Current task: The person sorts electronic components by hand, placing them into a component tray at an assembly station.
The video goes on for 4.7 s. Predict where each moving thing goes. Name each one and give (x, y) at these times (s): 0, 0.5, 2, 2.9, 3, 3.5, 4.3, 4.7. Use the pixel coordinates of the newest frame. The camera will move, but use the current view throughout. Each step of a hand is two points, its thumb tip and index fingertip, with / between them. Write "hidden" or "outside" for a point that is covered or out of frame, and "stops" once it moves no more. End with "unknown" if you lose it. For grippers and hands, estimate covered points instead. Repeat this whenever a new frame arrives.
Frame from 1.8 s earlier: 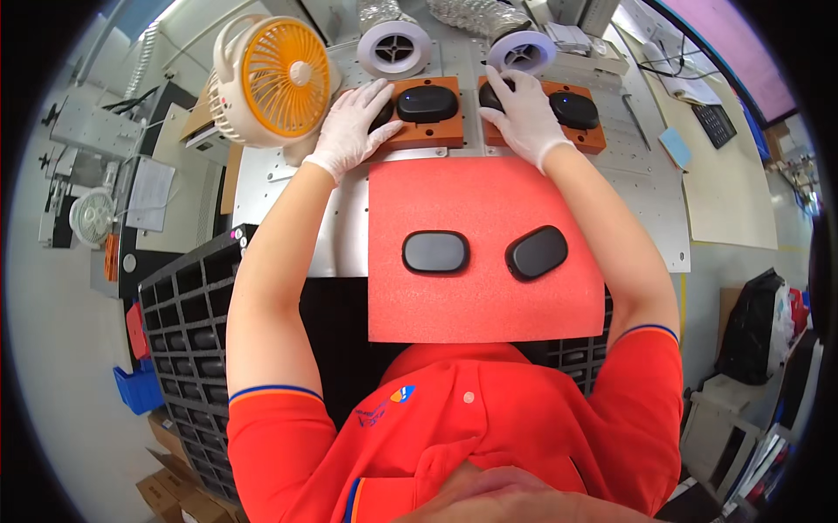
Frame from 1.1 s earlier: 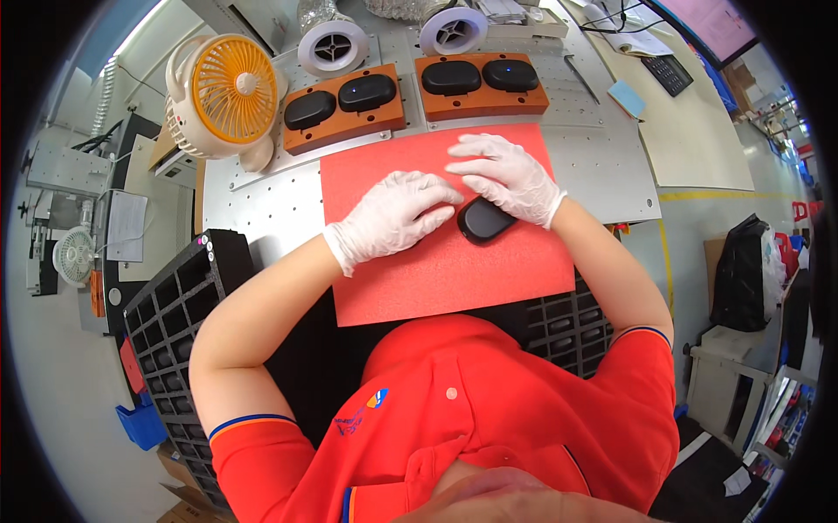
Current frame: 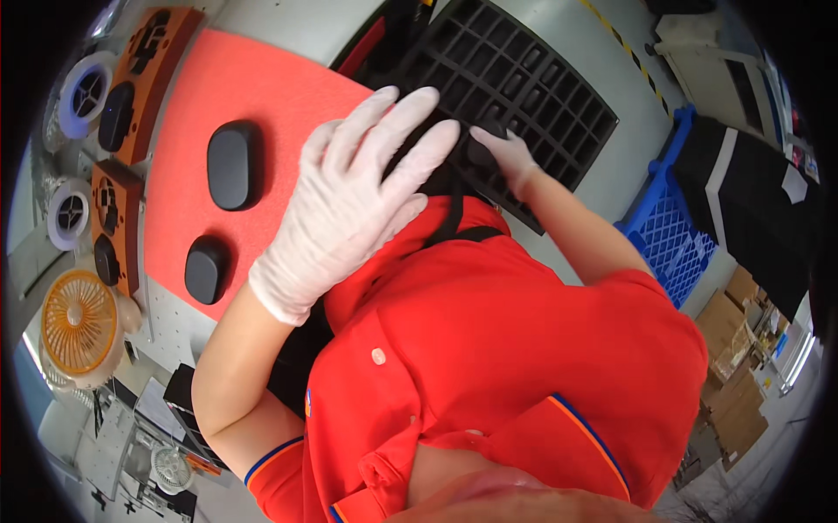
black oval case: (207, 269) (207, 269) (115, 186) (105, 215) stops
black oval case: (234, 165) (234, 165) (151, 46) (141, 48) stops
black oval case: hidden hidden hidden hidden hidden hidden (254, 450) (235, 474)
black oval case: hidden hidden hidden hidden hidden hidden (251, 449) (201, 318)
black oval case: hidden hidden hidden (252, 453) (245, 449) (237, 447) (216, 365) (209, 286)
left hand: (401, 200)/(440, 123) (331, 272)/(332, 213) (137, 159)/(98, 167) (267, 488)/(257, 481) (264, 468)/(255, 462) (259, 462)/(245, 459) (262, 454)/(246, 450) (243, 483)/(241, 467)
right hand: (472, 134)/(474, 131) (469, 166)/(482, 137) (172, 44)/(128, 45) (239, 438)/(236, 442) (242, 435)/(234, 437) (234, 435)/(218, 433) (258, 438)/(241, 429) (194, 319)/(197, 302)

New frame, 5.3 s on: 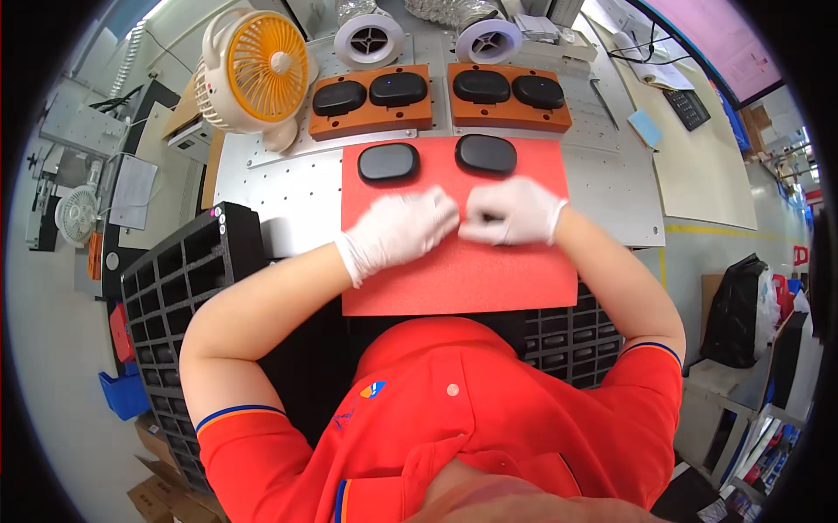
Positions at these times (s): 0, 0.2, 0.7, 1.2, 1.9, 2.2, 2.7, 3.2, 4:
black oval case: (339, 98) (339, 98) (446, 180) hidden hidden hidden hidden hidden hidden
black oval case: (481, 86) (481, 86) (507, 205) hidden hidden hidden hidden hidden hidden
black oval case: (538, 92) (538, 92) (538, 92) (538, 92) (538, 92) (538, 92) (538, 92) (528, 93) (596, 295)
black oval case: (388, 162) (388, 162) (388, 162) (388, 162) (390, 158) (347, 98) (353, 99) (347, 99) (337, 100)
black oval case: (322, 266) (404, 223) stops
black oval case: (486, 154) (486, 154) (486, 154) (486, 154) (486, 154) (486, 154) (465, 84) (481, 87) (481, 87)
left hand: (448, 224)/(437, 219) (390, 133)/(388, 108) (430, 205)/(472, 142) (513, 305)/(560, 282) (397, 172)/(396, 138) (352, 108)/(351, 72) (373, 112)/(364, 72) (392, 110)/(398, 73) (524, 277)/(565, 264)
right hand: (471, 234)/(484, 225) (445, 136)/(423, 103) (503, 238)/(496, 183) (592, 313)/(594, 320) (621, 297)/(630, 294) (608, 210)/(609, 187) (460, 99)/(456, 57) (526, 113)/(522, 67) (601, 281)/(596, 286)

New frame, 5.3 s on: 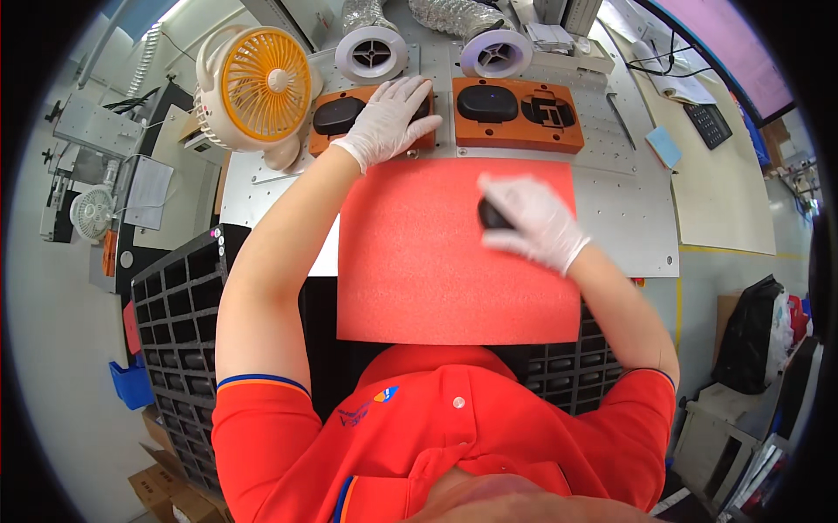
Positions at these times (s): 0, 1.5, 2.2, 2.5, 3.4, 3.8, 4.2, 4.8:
black oval case: (337, 115) (337, 115) (337, 115) (337, 115) (337, 115) (355, 113) (406, 160) hidden
black oval case: (418, 105) (401, 105) stops
black oval case: (487, 103) (487, 103) (487, 103) (487, 103) (487, 103) (487, 103) (500, 174) (595, 380)
black oval case: (496, 213) hidden (549, 107) stops
black oval case: hidden hidden hidden (177, 345) (393, 183) (381, 184) stops
black oval case: hidden (164, 345) (173, 379) hidden hidden (397, 243) stops
black oval case: hidden (229, 346) hidden hidden (557, 204) (503, 244) stops
left hand: (431, 121)/(429, 80) (166, 351)/(161, 335) (147, 357)/(163, 356) (181, 358)/(172, 337) (389, 181)/(389, 171) (369, 127)/(365, 98) (411, 185)/(430, 121) (499, 337)/(548, 300)
right hand: (490, 244)/(484, 178) (245, 342)/(229, 320) (208, 359)/(211, 338) (214, 356)/(216, 345) (497, 177)/(507, 172) (471, 121)/(431, 89) (495, 211)/(497, 151) (598, 372)/(603, 384)

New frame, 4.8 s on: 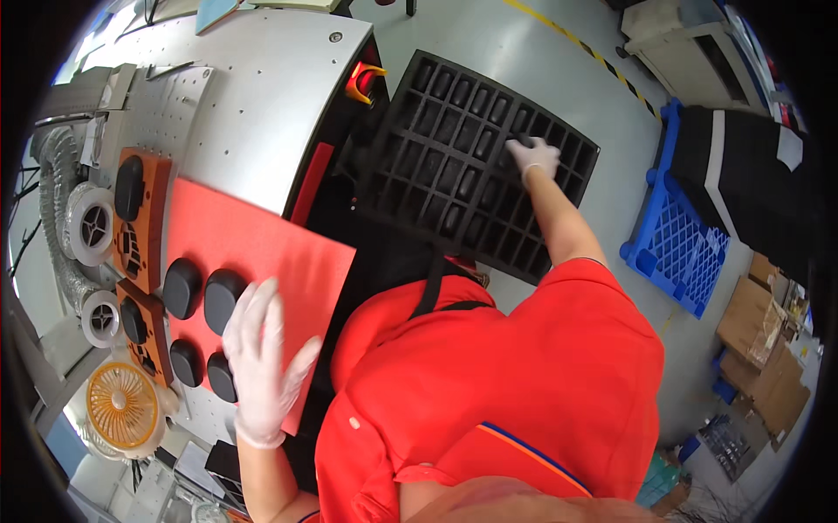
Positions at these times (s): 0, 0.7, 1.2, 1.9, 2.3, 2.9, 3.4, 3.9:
black oval case: (132, 320) (132, 320) (132, 320) (132, 320) (132, 320) (130, 308) (424, 223) hidden
black oval case: (128, 187) (128, 187) (128, 187) (128, 187) (128, 187) (126, 199) (432, 218) hidden
black oval case: (186, 362) (186, 362) (147, 350) (144, 340) (140, 361) stops
black oval case: (182, 288) (182, 288) (182, 288) (135, 244) (124, 252) stops
left hand: (314, 345)/(276, 297) (254, 375)/(231, 346) (158, 350)/(134, 339) (153, 328)/(123, 328) (163, 355)/(148, 347) (137, 317)/(116, 294) (352, 307)/(364, 252) (245, 373)/(213, 332)
right hand: (508, 142)/(529, 139) (519, 133)/(544, 122) (389, 71)/(373, 49) (149, 250)/(115, 251) (167, 303)/(128, 296) (141, 188)/(101, 195) (432, 241)/(421, 210) (552, 137)/(582, 132)

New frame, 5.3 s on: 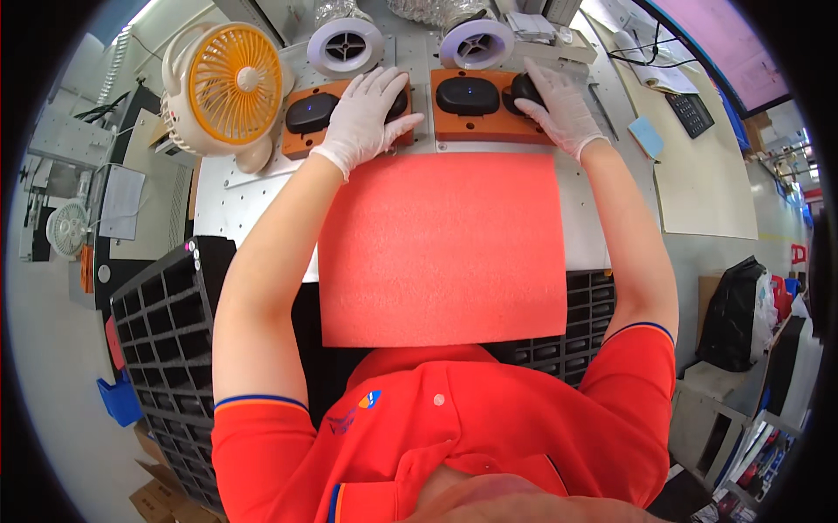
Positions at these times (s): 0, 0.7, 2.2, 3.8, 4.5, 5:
black oval case: (312, 112) (312, 112) (312, 112) (312, 112) (312, 112) (390, 175)
black oval case: (394, 103) (368, 103) stops
black oval case: (467, 95) (467, 95) (467, 95) (467, 95) (467, 95) (460, 206)
black oval case: (526, 92) (516, 113) (524, 98) stops
black oval case: hidden hidden (167, 401) (138, 336) hidden hidden
black oval case: hidden hidden hidden (159, 389) (390, 243) (390, 243)
black oval case: hidden hidden hidden (557, 266) (483, 247) (483, 247)
left hand: (416, 117)/(401, 73) (308, 309)/(315, 260) (164, 400)/(161, 387) (130, 350)/(128, 316) (389, 171)/(386, 153) (389, 201)/(421, 126)
right hand: (517, 103)/(522, 60) (406, 142)/(388, 109) (201, 396)/(201, 385) (517, 225)/(502, 215) (431, 181)/(417, 158) (463, 247)/(455, 187)

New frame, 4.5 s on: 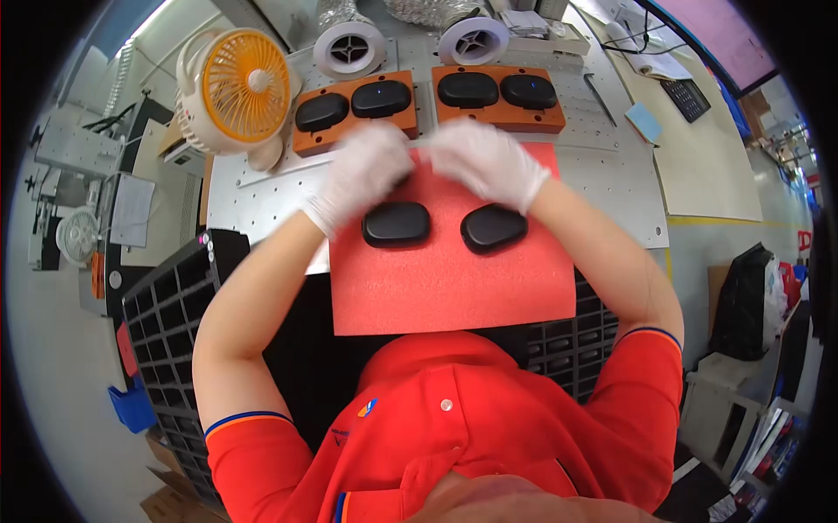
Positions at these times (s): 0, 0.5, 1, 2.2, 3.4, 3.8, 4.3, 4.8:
black oval case: (321, 111) (410, 164) (560, 349) hidden hidden hidden hidden hidden
black oval case: (380, 98) (380, 98) (380, 98) (380, 98) (496, 190) (568, 344) hidden hidden
black oval case: (467, 89) (478, 191) (562, 353) hidden hidden hidden hidden hidden
black oval case: (528, 90) (528, 90) (528, 90) (528, 90) (567, 203) (571, 346) hidden hidden
black oval case: hidden hidden (505, 234) (335, 107) (327, 112) stops
black oval case: (395, 225) (395, 225) (395, 225) (395, 225) (395, 225) (395, 225) (395, 225) (421, 186)
black oval case: hidden hidden (549, 212) (485, 172) (477, 92) stops
left hand: (404, 163)/(400, 146) (405, 190)/(436, 115) (528, 375)/(592, 353) (344, 120)/(347, 86) (478, 198)/(512, 166) (518, 341)/(560, 323) (452, 300)/(502, 277) (421, 203)/(429, 148)
right hand: (445, 171)/(432, 149) (480, 230)/(471, 173) (558, 357)/(563, 344) (509, 182)/(506, 141) (549, 241)/(549, 186) (557, 351)/(568, 347) (577, 384)/(591, 397) (623, 316)/(635, 308)

